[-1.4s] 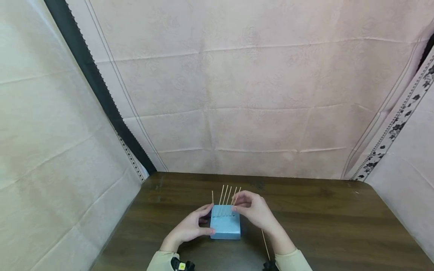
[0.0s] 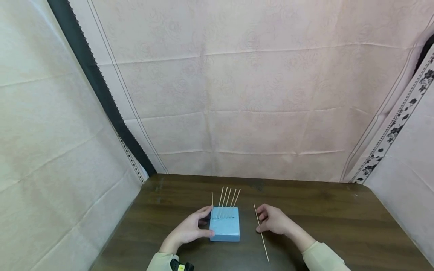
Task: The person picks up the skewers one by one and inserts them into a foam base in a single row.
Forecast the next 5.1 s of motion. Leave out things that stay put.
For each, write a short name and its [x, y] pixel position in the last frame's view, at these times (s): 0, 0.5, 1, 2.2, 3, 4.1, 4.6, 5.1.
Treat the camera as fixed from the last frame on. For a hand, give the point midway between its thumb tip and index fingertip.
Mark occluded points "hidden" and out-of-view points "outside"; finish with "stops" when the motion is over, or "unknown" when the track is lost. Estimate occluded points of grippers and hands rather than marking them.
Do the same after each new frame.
thin wooden skewer: [261, 233] [263, 234] [264, 234] [259, 220] [250, 197] [249, 192] [247, 194] [245, 194]
right hand: [255, 222] [256, 223] [257, 223] [254, 209] [249, 191] [249, 188] [246, 189] [244, 191]

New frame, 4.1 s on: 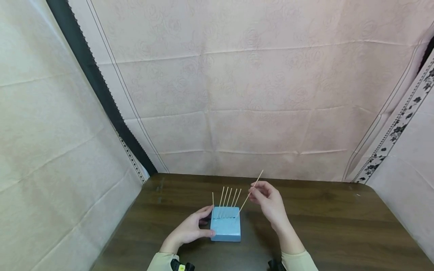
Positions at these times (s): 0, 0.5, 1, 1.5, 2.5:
thin wooden skewer: [250, 193] [248, 194] [246, 195] [244, 196] [239, 201]
right hand: [250, 188] [247, 189] [245, 191] [243, 194] [237, 203]

